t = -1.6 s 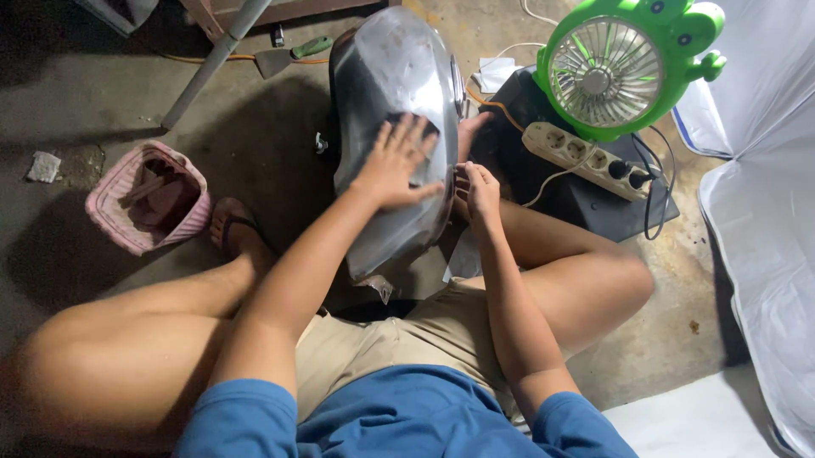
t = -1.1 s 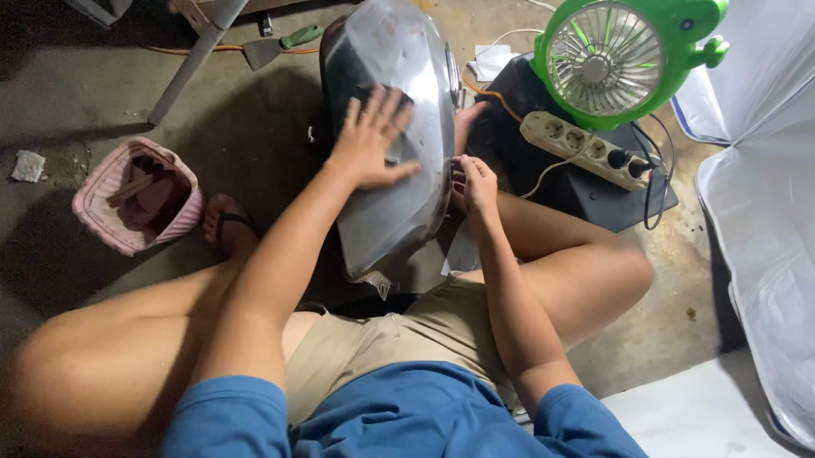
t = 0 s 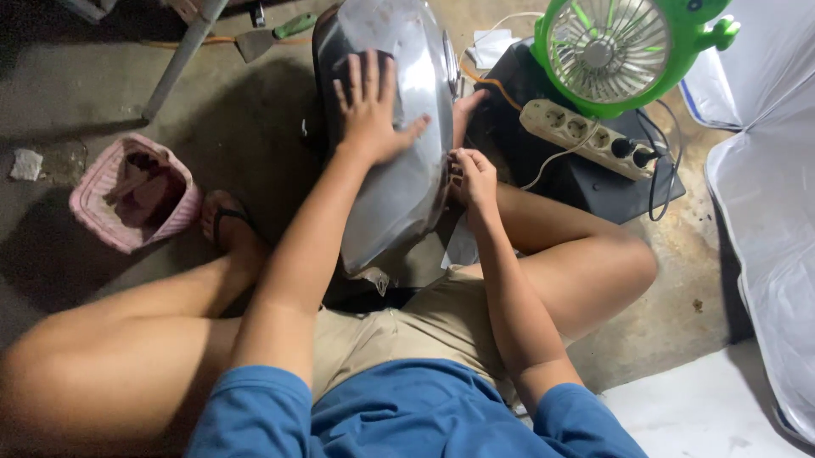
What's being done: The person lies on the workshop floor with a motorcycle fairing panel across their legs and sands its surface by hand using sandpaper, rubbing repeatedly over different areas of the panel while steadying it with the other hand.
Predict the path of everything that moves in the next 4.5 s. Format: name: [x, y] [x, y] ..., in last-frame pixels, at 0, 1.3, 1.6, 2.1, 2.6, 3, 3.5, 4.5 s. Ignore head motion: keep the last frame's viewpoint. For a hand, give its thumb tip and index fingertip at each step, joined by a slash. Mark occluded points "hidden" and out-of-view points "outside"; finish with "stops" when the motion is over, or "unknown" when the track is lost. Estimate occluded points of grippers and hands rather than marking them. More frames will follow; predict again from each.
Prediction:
dark sandpaper sheet: [365, 79] [349, 98] [341, 80] [364, 100] [423, 206] [385, 141] [376, 128] [358, 104]
left hand: [431, 115]/[386, 55] [425, 129]/[368, 70] [407, 105]/[353, 53] [428, 146]/[387, 77] [434, 269]/[442, 207] [432, 205]/[413, 127] [425, 181]/[405, 112] [423, 149]/[381, 78]

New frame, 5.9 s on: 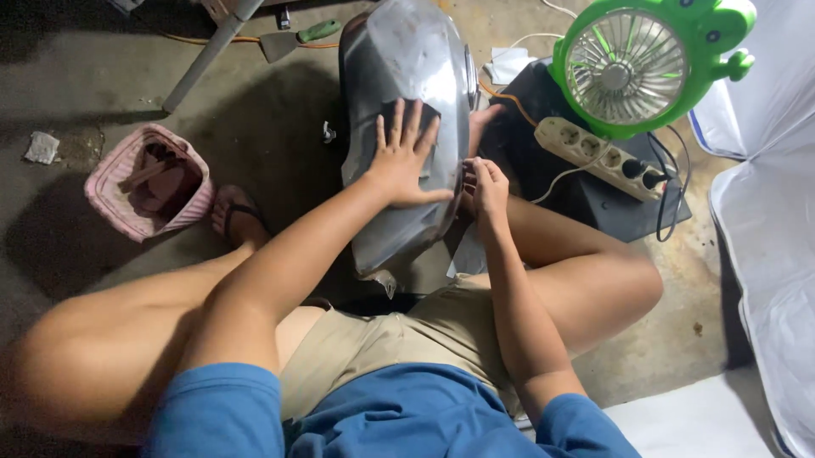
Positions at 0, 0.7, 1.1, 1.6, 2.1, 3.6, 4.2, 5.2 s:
dark sandpaper sheet: [409, 129] [388, 122] [370, 79] [370, 66] [353, 59] [363, 60] [362, 56] [375, 86]
left hand: [450, 195]/[433, 116] [436, 182]/[411, 103] [432, 111]/[379, 51] [432, 85]/[376, 37] [412, 75]/[352, 32] [429, 82]/[373, 33] [425, 71]/[366, 30] [440, 120]/[390, 58]
right hand: [479, 162]/[468, 165] [460, 166]/[463, 166] [464, 168]/[468, 166] [460, 168]/[465, 167] [458, 170]/[465, 168] [455, 165]/[464, 165] [462, 166]/[465, 167] [461, 159]/[469, 162]

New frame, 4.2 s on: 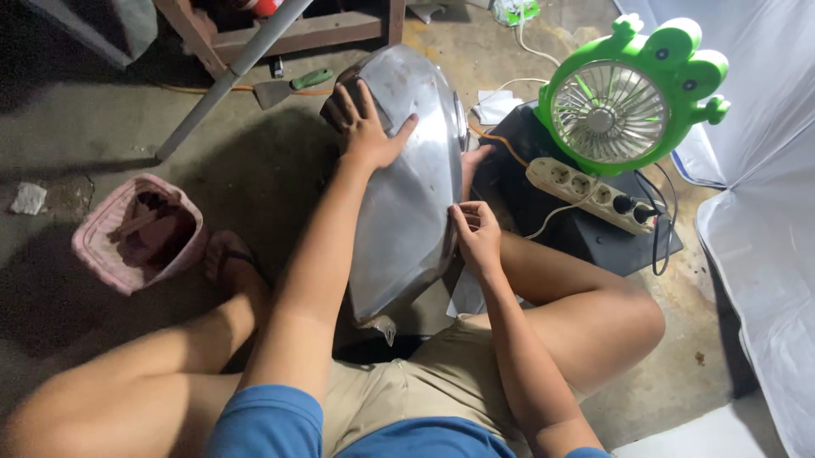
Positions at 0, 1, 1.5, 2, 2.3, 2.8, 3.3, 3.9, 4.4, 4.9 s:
dark sandpaper sheet: [353, 107] [366, 137] [379, 239] [381, 163] [367, 151] [416, 256] [402, 239] [424, 247] [428, 253] [426, 266]
left hand: [414, 119]/[356, 82] [431, 167]/[380, 110] [446, 278]/[399, 216] [444, 197]/[401, 139] [433, 182]/[381, 123] [444, 302]/[440, 240] [441, 296]/[425, 231] [416, 246]/[412, 238] [394, 216]/[388, 225] [400, 204]/[385, 220]
right hand: [454, 212]/[457, 211] [453, 203]/[461, 205] [454, 198]/[463, 202] [458, 201]/[465, 202] [458, 201]/[465, 203] [461, 205]/[469, 206] [432, 249]/[428, 235] [415, 265]/[417, 246] [413, 273]/[425, 231] [400, 286]/[427, 244]

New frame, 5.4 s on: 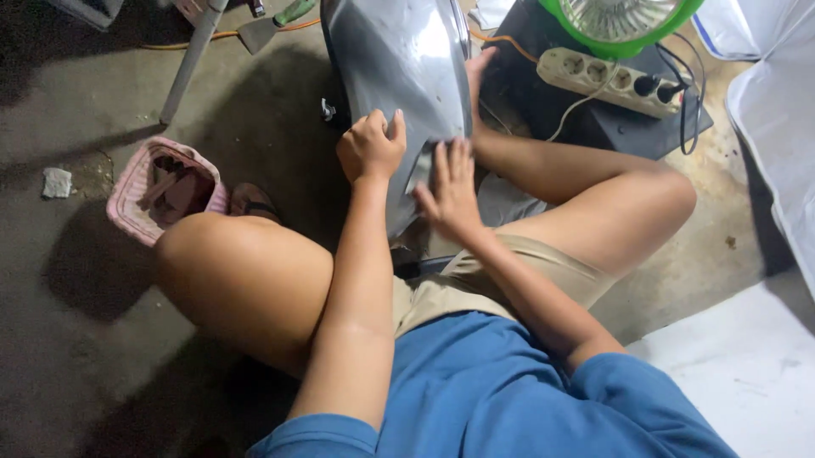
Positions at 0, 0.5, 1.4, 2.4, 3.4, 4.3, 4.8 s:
dark sandpaper sheet: [436, 167] [456, 138] [441, 158] [428, 164] [408, 186] [431, 162] [418, 170]
left hand: [399, 117]/[381, 140] [411, 121]/[396, 134] [390, 114]/[379, 145] [370, 109]/[380, 125] [376, 103]/[377, 123] stops
right hand: [415, 188]/[439, 143] [432, 156]/[463, 117] [413, 180]/[437, 137] [406, 188]/[414, 145] [392, 233]/[383, 183] [406, 194]/[412, 143] [397, 218]/[394, 158]

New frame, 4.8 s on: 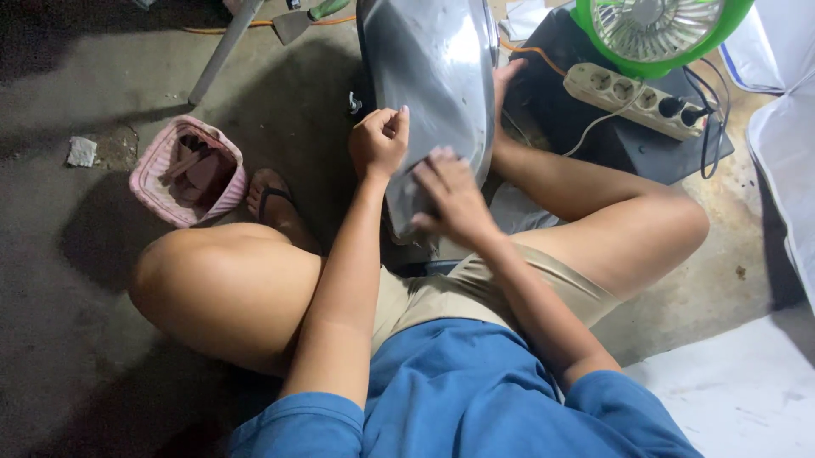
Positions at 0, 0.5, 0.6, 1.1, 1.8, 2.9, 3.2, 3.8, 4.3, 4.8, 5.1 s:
dark sandpaper sheet: [437, 182] [419, 204] [425, 195] [448, 176] [417, 208] [437, 192] [437, 191] [455, 178] [438, 184] [431, 191] [432, 188]
right hand: [410, 226]/[415, 167] [399, 245]/[393, 200] [411, 238]/[403, 188] [429, 212]/[430, 163] [401, 241]/[395, 201] [424, 236]/[411, 194] [429, 231]/[416, 193] [447, 221]/[429, 175] [425, 230]/[412, 185] [420, 235]/[407, 192] [420, 228]/[407, 185]

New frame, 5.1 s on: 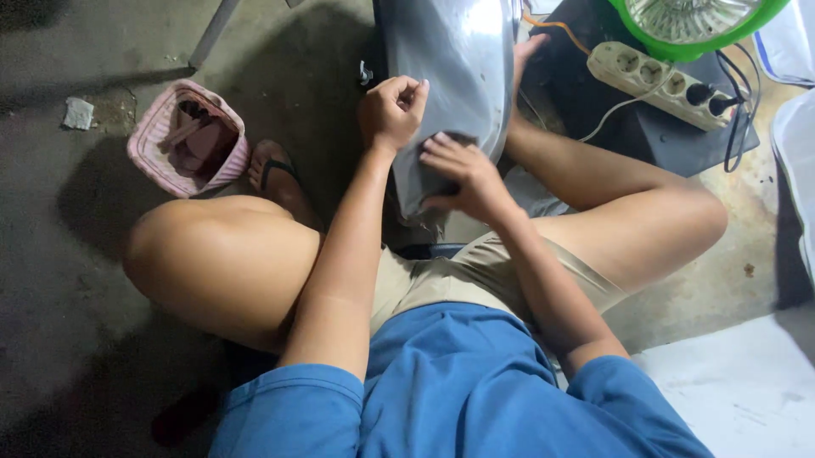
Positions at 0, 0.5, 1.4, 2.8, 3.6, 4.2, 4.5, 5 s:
dark sandpaper sheet: [447, 163] [442, 166] [420, 185] [414, 188] [432, 188] [492, 125] [482, 132] [492, 135]
left hand: [423, 86]/[418, 100] [422, 90]/[413, 73] [421, 84]/[398, 48] stops
right hand: [431, 205]/[421, 159] [426, 208]/[420, 161] [403, 226]/[396, 178] [398, 232]/[388, 184] [407, 210]/[414, 166] [455, 146]/[477, 101] [442, 157]/[469, 112] [445, 153]/[488, 107]

